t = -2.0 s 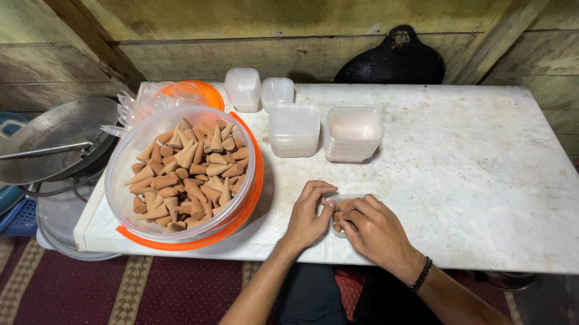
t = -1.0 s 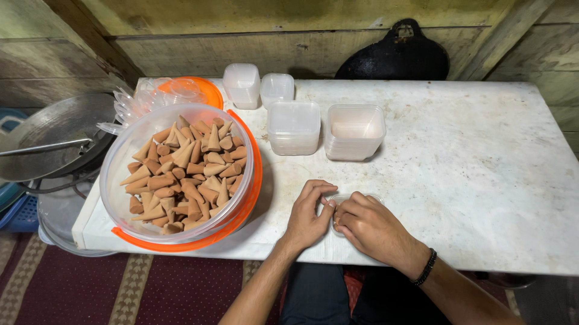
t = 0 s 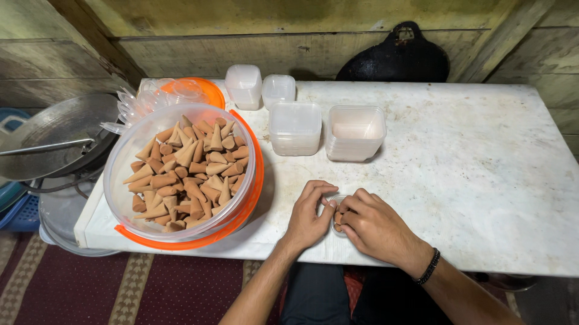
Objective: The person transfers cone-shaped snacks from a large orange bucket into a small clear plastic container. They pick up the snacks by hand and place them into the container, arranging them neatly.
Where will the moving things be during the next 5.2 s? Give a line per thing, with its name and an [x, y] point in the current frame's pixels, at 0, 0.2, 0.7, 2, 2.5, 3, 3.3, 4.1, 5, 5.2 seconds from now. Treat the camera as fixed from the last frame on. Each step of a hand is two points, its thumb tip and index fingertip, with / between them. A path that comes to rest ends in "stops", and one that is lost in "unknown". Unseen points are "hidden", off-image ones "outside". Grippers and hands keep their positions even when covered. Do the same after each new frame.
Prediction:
brown cone-shaped snack: hidden hidden hidden hidden hidden hidden hidden hidden [368, 180] [375, 197]
left hand: [332, 202]/[337, 190] [333, 202]/[337, 190] [333, 202]/[337, 190] [332, 204]/[334, 189] [211, 226]/[217, 207] [141, 194]/[148, 178] [137, 189]/[147, 173] [139, 184]/[146, 176] [312, 165]/[335, 140] [339, 176]/[349, 167]
right hand: [343, 226]/[347, 228] [343, 227]/[347, 229] [346, 225]/[351, 227] [355, 214]/[352, 210] [264, 163]/[255, 153] [185, 177]/[178, 179] [185, 213]/[186, 210] [183, 209]/[195, 204] [359, 166]/[349, 173] [364, 193]/[353, 193]

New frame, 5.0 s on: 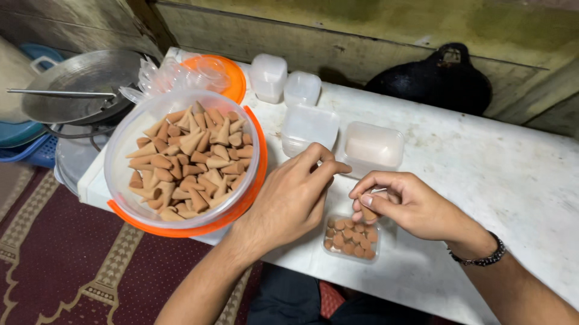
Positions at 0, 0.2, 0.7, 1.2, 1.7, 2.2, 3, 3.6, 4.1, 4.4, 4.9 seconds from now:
brown cone-shaped snack: [369, 213] [374, 228] [345, 236] [353, 240] [346, 250] [336, 250] hidden hidden hidden hidden hidden
left hand: [314, 189]/[343, 169] [340, 202]/[352, 196] [330, 249]/[323, 204] [325, 256]/[331, 235] [327, 256]/[331, 244] [327, 257]/[331, 245] [327, 258]/[332, 238] [327, 259]/[328, 239] [326, 260]/[331, 244] [327, 259]/[330, 238] [315, 263]/[318, 241]
right hand: [363, 197]/[351, 201] [363, 222]/[352, 218] [355, 245]/[339, 233] [364, 251]/[358, 244] [346, 258]/[340, 253] [338, 257]/[336, 257] [350, 254]/[346, 253] [366, 245]/[358, 240] [358, 252]/[352, 252] [356, 252]/[350, 254] [361, 235]/[347, 229]

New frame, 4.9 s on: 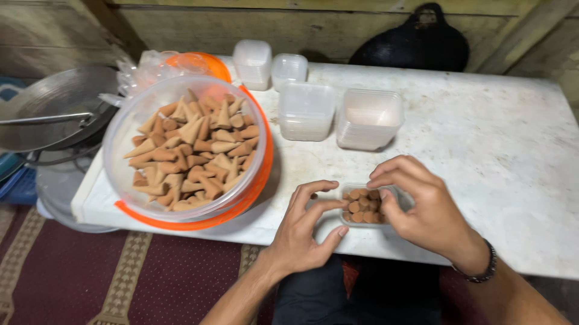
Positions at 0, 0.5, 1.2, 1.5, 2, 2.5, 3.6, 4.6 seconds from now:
reddish-brown cone-shaped snack: hidden hidden hidden hidden hidden hidden [179, 148] [365, 193]
left hand: [345, 227]/[344, 204] [160, 160]/[171, 151] [170, 137]/[179, 134] [204, 149]/[202, 143] [181, 143]/[173, 132] [165, 134]/[157, 126] [185, 153]/[176, 144] [349, 193]/[353, 186]
right hand: [386, 190]/[370, 187] [236, 125]/[221, 128] [227, 100]/[197, 78] [225, 99]/[197, 80] [224, 100]/[197, 81] [224, 101]/[197, 82] [249, 113]/[239, 92] [378, 199]/[377, 191]

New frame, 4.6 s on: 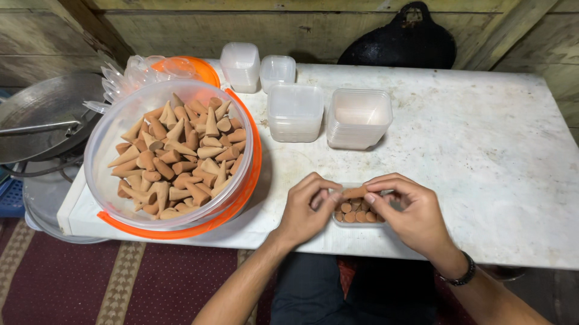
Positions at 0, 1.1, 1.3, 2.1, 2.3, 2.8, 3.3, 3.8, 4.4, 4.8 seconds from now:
reddish-brown cone-shaped snack: [354, 193] [338, 209] [338, 208] hidden hidden hidden hidden hidden hidden hidden
left hand: [338, 194]/[342, 187] [331, 195]/[336, 186] [331, 195]/[336, 185] [338, 208]/[339, 181] [338, 208]/[340, 181] [336, 214]/[340, 182] [336, 215]/[341, 183] [338, 214]/[341, 183] [317, 215]/[314, 177] [186, 172]/[187, 144]
right hand: [367, 198]/[366, 190] [342, 219]/[337, 214] [341, 217]/[338, 214] [362, 211]/[348, 213] [363, 212]/[348, 214] [362, 202]/[345, 206] [355, 202]/[342, 210] [357, 200]/[342, 209] [356, 170]/[334, 177] [247, 131]/[221, 136]

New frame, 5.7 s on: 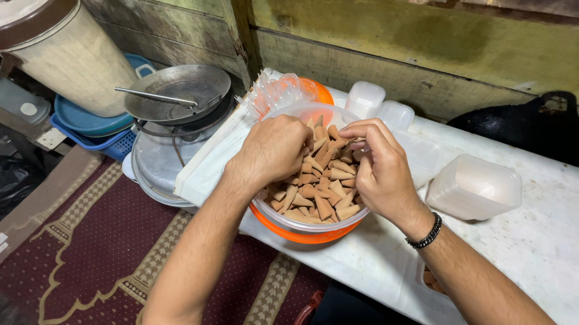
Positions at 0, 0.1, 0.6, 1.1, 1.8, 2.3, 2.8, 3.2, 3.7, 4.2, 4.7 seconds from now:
light tan cone-shaped snack: hidden hidden hidden hidden [393, 192] [478, 250] [458, 255] [446, 262] [432, 260] hidden hidden
left hand: [304, 150]/[303, 149] [304, 152]/[297, 150] [295, 154]/[291, 149] [343, 176]/[334, 176] [392, 177]/[391, 174] [457, 241]/[466, 240] [439, 245]/[445, 248] [424, 243]/[436, 237] [424, 247]/[436, 240] [424, 254]/[438, 241] [424, 255]/[436, 241]
right hand: [373, 148]/[342, 135] [373, 147]/[342, 134] [374, 148]/[344, 135] [380, 140]/[364, 116] [411, 188]/[408, 169] [483, 267]/[492, 247] [475, 267]/[471, 252] [453, 267]/[447, 263] [438, 268]/[436, 269] stops

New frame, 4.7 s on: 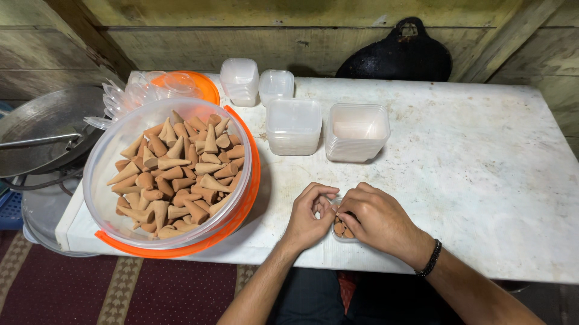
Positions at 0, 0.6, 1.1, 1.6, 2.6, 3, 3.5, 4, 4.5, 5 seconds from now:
clear plastic lid: [294, 116] [294, 116] [294, 116] [294, 116] [294, 116] [294, 116] [292, 117] [288, 115] [330, 138] [362, 215]
left hand: [332, 208]/[337, 191] [330, 207]/[338, 192] [330, 207]/[339, 192] [332, 207]/[339, 192] [308, 167]/[277, 142] [297, 141]/[253, 113] [298, 137]/[260, 107] [297, 134]/[261, 108] [292, 145]/[256, 119] [339, 206]/[338, 185]
right hand: [345, 217]/[345, 218] [344, 214]/[345, 219] [343, 215]/[343, 217] [349, 210]/[345, 214] [327, 179]/[328, 175] [307, 138]/[308, 133] [306, 133]/[310, 136] [303, 130]/[309, 134] [353, 133]/[354, 129] [375, 194]/[372, 190]

